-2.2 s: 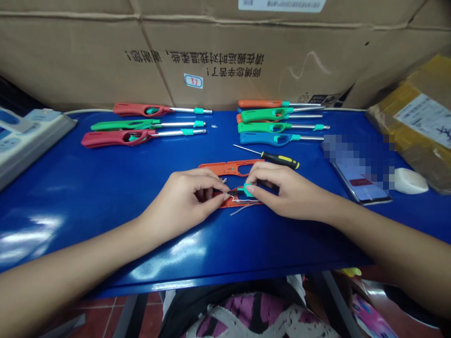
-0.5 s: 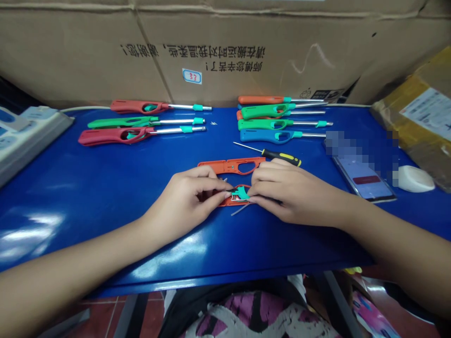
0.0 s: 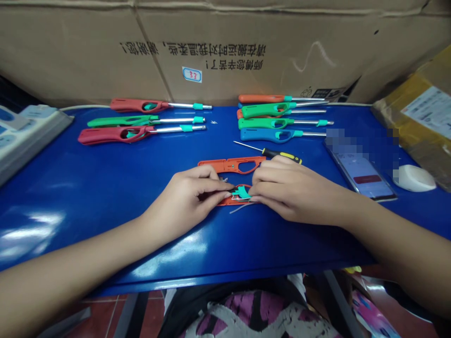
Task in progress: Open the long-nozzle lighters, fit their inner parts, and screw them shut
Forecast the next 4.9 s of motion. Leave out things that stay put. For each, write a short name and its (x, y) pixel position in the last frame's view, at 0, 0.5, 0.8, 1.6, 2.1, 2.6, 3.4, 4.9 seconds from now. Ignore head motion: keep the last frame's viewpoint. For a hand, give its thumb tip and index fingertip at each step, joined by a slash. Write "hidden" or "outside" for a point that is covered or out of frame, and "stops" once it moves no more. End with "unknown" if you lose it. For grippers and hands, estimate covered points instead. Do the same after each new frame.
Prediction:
left hand: (227, 191)/(237, 190) (227, 192)/(237, 189) (228, 191)/(237, 190) (229, 191)/(237, 189) (228, 191)/(236, 191) (229, 192)/(237, 191) (226, 190)/(236, 191) (223, 204)/(232, 196)
right hand: (254, 199)/(256, 202) (255, 200)/(253, 203) (257, 201)/(255, 204) (253, 203)/(254, 206) (252, 200)/(255, 204) (256, 202)/(253, 208) (258, 204)/(259, 208) (259, 203)/(244, 201)

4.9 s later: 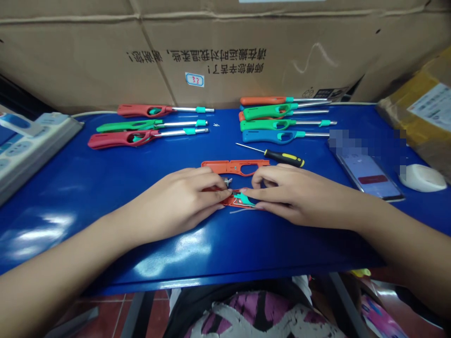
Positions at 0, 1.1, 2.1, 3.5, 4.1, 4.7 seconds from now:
orange long-nozzle lighter body: (238, 202) (239, 196) (242, 193) (237, 194) (237, 193) (240, 193)
green lighter trigger: (243, 199) (242, 191) stops
left hand: (225, 205)/(234, 197) (227, 206)/(232, 196) (231, 206)/(243, 199) (214, 179)/(215, 178) (217, 182)/(216, 181) (227, 188)/(223, 188)
right hand: (261, 204)/(246, 202) (252, 191)/(260, 194) (265, 201)/(264, 204) (260, 205)/(252, 203) (254, 208)/(248, 207) (252, 189)/(248, 192)

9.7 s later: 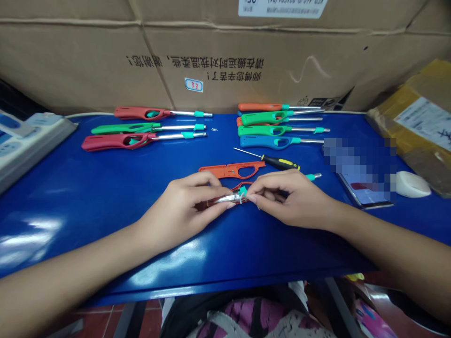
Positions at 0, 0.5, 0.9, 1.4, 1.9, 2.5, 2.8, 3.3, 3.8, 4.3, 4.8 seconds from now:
orange long-nozzle lighter body: (238, 192) (238, 192) (239, 192) (239, 193) (239, 200) (239, 203) (238, 202) (237, 203) (237, 199) stops
green lighter trigger: (242, 191) (242, 191) (243, 191) (243, 191) (243, 196) (244, 202) (240, 200) (241, 199) (244, 195) stops
translucent lighter gas tank: (220, 200) (220, 200) (220, 200) (220, 199) (221, 197) (221, 197) (213, 201) (210, 208) (213, 199) (216, 197) (215, 196)
left hand: (230, 205)/(239, 198) (230, 205)/(239, 198) (231, 205)/(241, 199) (232, 204)/(239, 197) (231, 203)/(239, 196) (231, 202)/(238, 194) (225, 206)/(232, 201) (216, 212)/(220, 208) (225, 205)/(227, 200) (216, 203)/(222, 202) (217, 201)/(219, 193)
right hand: (252, 198)/(248, 203) (250, 197)/(248, 204) (251, 198)/(249, 206) (251, 197)/(249, 205) (250, 195)/(248, 201) (249, 193)/(248, 197) (251, 202)/(244, 192) (250, 210)/(238, 198) (253, 203)/(243, 192) (253, 202)/(246, 192) (251, 200)/(243, 190)

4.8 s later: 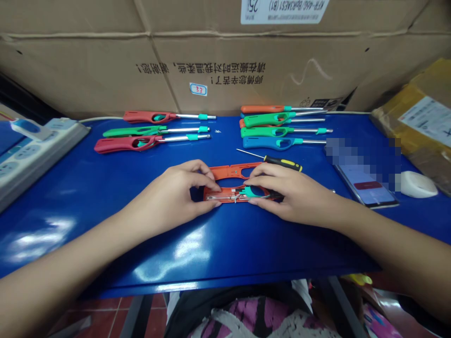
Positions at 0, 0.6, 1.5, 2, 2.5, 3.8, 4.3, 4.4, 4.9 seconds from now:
orange lighter cover half: (234, 172) (234, 172) (237, 171) (239, 163) (237, 190) (233, 192) (232, 191) (232, 189) (237, 189)
left hand: (221, 200)/(223, 192) (228, 204)/(246, 196) (227, 196)/(240, 179) (222, 178)/(226, 162) (215, 202)/(222, 189) (212, 203)/(218, 192) (212, 202)/(212, 195) (213, 201)/(212, 194) (227, 202)/(227, 195)
right hand: (254, 199)/(246, 190) (266, 184)/(265, 186) (273, 181)/(265, 181) (264, 168)/(265, 169) (255, 198)/(246, 181) (250, 202)/(241, 184) (249, 200)/(241, 182) (251, 198)/(243, 183) (258, 193)/(258, 191)

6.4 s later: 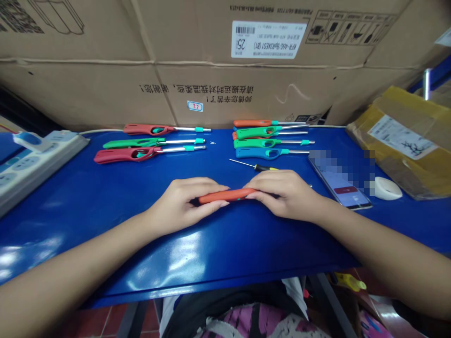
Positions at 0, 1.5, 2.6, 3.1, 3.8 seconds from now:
orange long-nozzle lighter body: (233, 195) (233, 186) (235, 201) stops
orange lighter cover half: (230, 192) (230, 184) (232, 199) stops
green lighter trigger: hidden (242, 184) (245, 200) stops
black and yellow screwdriver: (266, 170) (266, 170) (251, 168) (244, 169) (240, 168)
left hand: (225, 205)/(232, 193) (219, 189)/(228, 181) (216, 210)/(222, 200) (218, 214)/(225, 203) (218, 214)/(224, 203)
right hand: (249, 195)/(243, 195) (252, 191)/(247, 189) (254, 175)/(253, 170) (253, 173)/(243, 168) (241, 176)/(234, 167)

